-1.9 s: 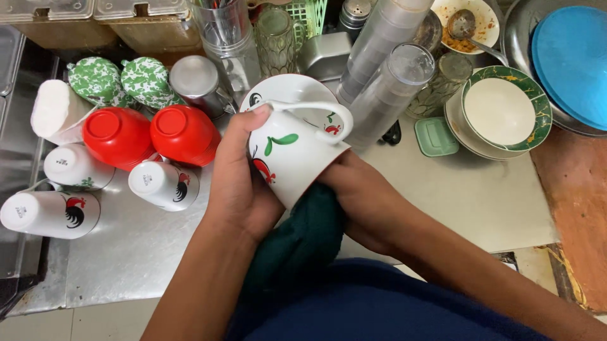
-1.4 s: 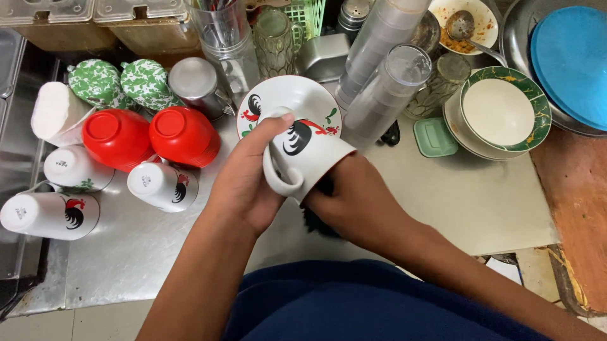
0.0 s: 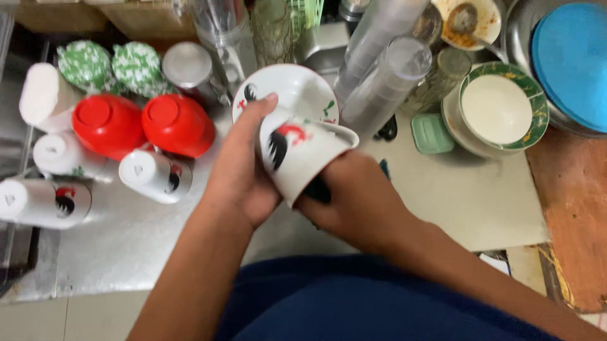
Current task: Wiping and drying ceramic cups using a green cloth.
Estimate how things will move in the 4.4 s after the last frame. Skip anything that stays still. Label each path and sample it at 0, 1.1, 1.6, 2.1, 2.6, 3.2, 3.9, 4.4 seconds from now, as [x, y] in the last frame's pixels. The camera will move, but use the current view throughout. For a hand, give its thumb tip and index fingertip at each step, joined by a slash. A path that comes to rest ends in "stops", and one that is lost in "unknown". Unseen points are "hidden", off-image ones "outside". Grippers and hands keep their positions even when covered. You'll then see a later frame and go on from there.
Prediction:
white rooster mug: [303, 153] [285, 137] [300, 134] [305, 124] [293, 139] [295, 137] [298, 135] [306, 118]
dark green cloth: [319, 192] [305, 222] [323, 173] [316, 201] [303, 220] [319, 202] [323, 173] [325, 180]
left hand: [274, 106]/[297, 101] [243, 82]/[282, 78] [276, 90]/[295, 95] [260, 83]/[290, 93] [260, 92]/[282, 89] [259, 90]/[285, 85] [268, 82]/[292, 88] [265, 89]/[290, 94]
right hand: [296, 200]/[291, 165] [292, 163]/[283, 127] [303, 178]/[295, 152] [302, 153]/[296, 126] [304, 142]/[284, 124] [289, 178]/[280, 143] [297, 179]/[290, 152] [303, 164]/[299, 143]

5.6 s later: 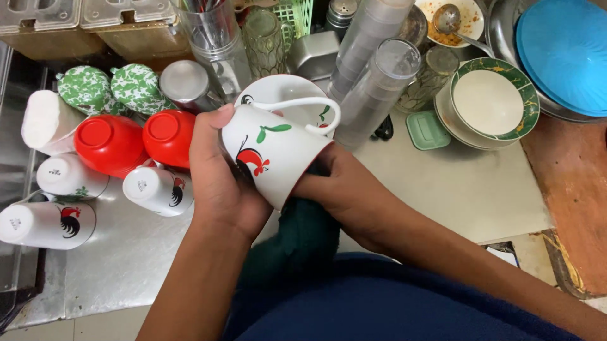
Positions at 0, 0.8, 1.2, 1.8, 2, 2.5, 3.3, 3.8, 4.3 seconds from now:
white rooster mug: [273, 152] [286, 145] [293, 157] [293, 145] [295, 140] [298, 151] [290, 151] [281, 178] [280, 176]
dark green cloth: [299, 237] [301, 225] [314, 191] [309, 180] [309, 221] [304, 240] [294, 248] [302, 241] [300, 212]
left hand: [227, 109]/[263, 102] [235, 108]/[275, 96] [271, 110]/[283, 117] [268, 101]/[282, 103] [265, 96]/[280, 89] [270, 111]/[288, 101] [259, 117]/[283, 109] [272, 144]/[283, 140] [266, 140]/[281, 137]
right hand: [280, 179]/[269, 145] [296, 153]/[278, 130] [291, 197]/[278, 169] [291, 190]/[281, 171] [301, 139]/[278, 124] [298, 169]/[276, 152] [293, 156]/[263, 157] [281, 211]/[267, 192] [287, 217]/[278, 196]

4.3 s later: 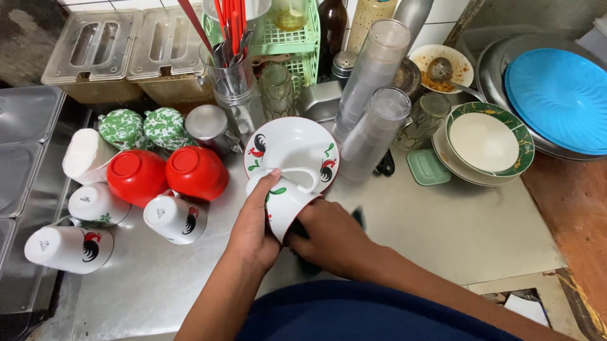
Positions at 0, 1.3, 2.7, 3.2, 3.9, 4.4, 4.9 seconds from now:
white rooster mug: [285, 202] [286, 186] [285, 186] [288, 197] [291, 176] [281, 193] [290, 201]
dark green cloth: [302, 237] [301, 244] [306, 245] [296, 224] [304, 222] [295, 258] [306, 230]
left hand: [273, 170]/[287, 168] [264, 162]/[280, 154] [270, 159]/[286, 164] [270, 161]/[286, 167] [257, 156]/[274, 150] [249, 155]/[271, 149] [262, 172]/[284, 171]
right hand: [290, 241]/[282, 221] [285, 203]/[279, 187] [281, 204]/[276, 178] [286, 234]/[280, 219] [285, 215]/[277, 186] [283, 199]/[265, 188] [295, 241]/[294, 229]

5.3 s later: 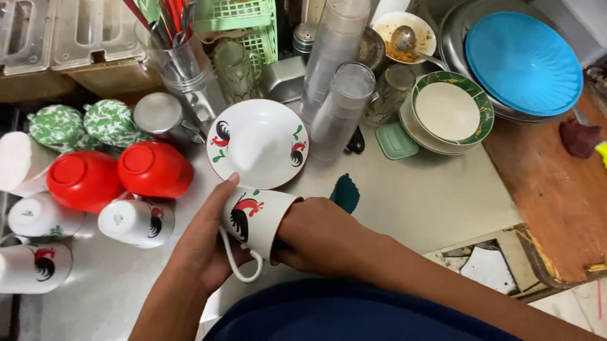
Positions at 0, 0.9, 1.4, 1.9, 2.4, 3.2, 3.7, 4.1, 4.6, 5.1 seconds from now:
white rooster mug: [256, 220] [253, 212] [262, 202] [268, 209] [264, 190] [241, 197] [201, 205] [154, 230] [53, 280] [79, 234]
dark green cloth: [343, 193] [341, 211] [283, 266] [349, 224] [281, 223] [279, 255] [280, 238] [258, 234] [280, 219] [283, 217]
left hand: [233, 175]/[257, 187] [245, 171]/[257, 175] [245, 178]/[260, 172] [262, 175]/[271, 168] [246, 165]/[263, 156] [198, 169]/[229, 161] [161, 216]/[193, 179] [139, 231]/[154, 202] [74, 260]/[26, 265] [110, 223]/[52, 228]
right hand: [277, 254]/[262, 230] [261, 255]/[264, 234] [261, 216]/[250, 188] [267, 248]/[265, 228] [269, 235]/[262, 202] [242, 212]/[224, 198] [260, 187]/[223, 187] [236, 191]/[228, 208] [277, 174]/[257, 186] [282, 174]/[261, 187]

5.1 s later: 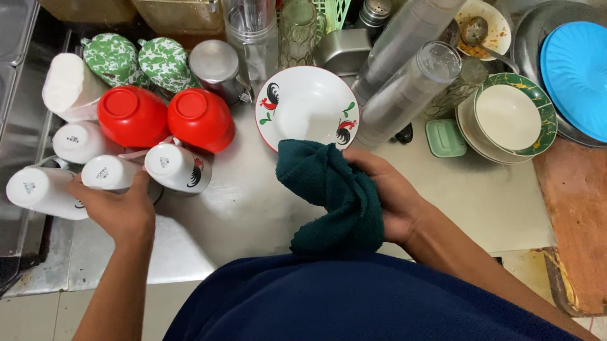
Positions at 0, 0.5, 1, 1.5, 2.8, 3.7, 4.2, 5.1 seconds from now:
white rooster mug: [119, 178] [101, 186] stops
white rooster mug: [49, 192] [49, 192] [46, 192] hidden [261, 163] [305, 176] [303, 161] [273, 167]
dark green cloth: [334, 197] [322, 198] [319, 207] [311, 206] [265, 252] [316, 203] [319, 223] [290, 233]
left hand: [146, 173]/[91, 168] [77, 190]/[19, 188] [65, 186]/[16, 186] unknown
right hand: [342, 153]/[314, 162] [327, 155]/[303, 162] [324, 169]/[301, 179] [314, 161]/[284, 171] [260, 179]/[237, 163] [301, 204]/[299, 185] [308, 176]/[292, 159] [275, 194]/[270, 169]

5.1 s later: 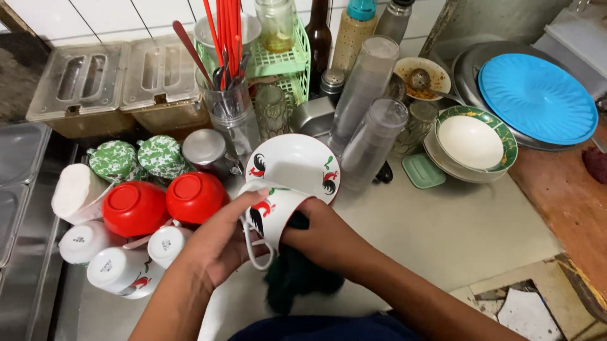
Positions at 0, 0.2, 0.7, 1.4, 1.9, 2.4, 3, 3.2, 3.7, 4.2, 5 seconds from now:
white rooster mug: [275, 213] [274, 210] [266, 207] [251, 197] [253, 191] [252, 190] [253, 201] [256, 200] [260, 200] [257, 194] [255, 178]
dark green cloth: [299, 270] [294, 274] [273, 264] [256, 259] [269, 219] [260, 233] [264, 262] [264, 251] [269, 250] [263, 258] [261, 240]
left hand: [260, 193]/[270, 199] [253, 193]/[270, 193] [249, 178]/[263, 185] [242, 176]/[255, 175] [238, 159]/[255, 167] [227, 166]/[248, 164] [221, 170]/[248, 169] [223, 164]/[252, 168] [233, 169]/[256, 178] [230, 166]/[250, 167] [236, 155]/[254, 154]
right hand: [280, 236]/[272, 216] [277, 220]/[269, 206] [260, 234]/[254, 219] [244, 215]/[242, 198] [254, 230]/[249, 211] [244, 218]/[244, 198] [251, 212]/[256, 196] [248, 221]/[243, 201] [256, 211]/[252, 195] [260, 188]/[247, 188] [251, 194]/[246, 176]

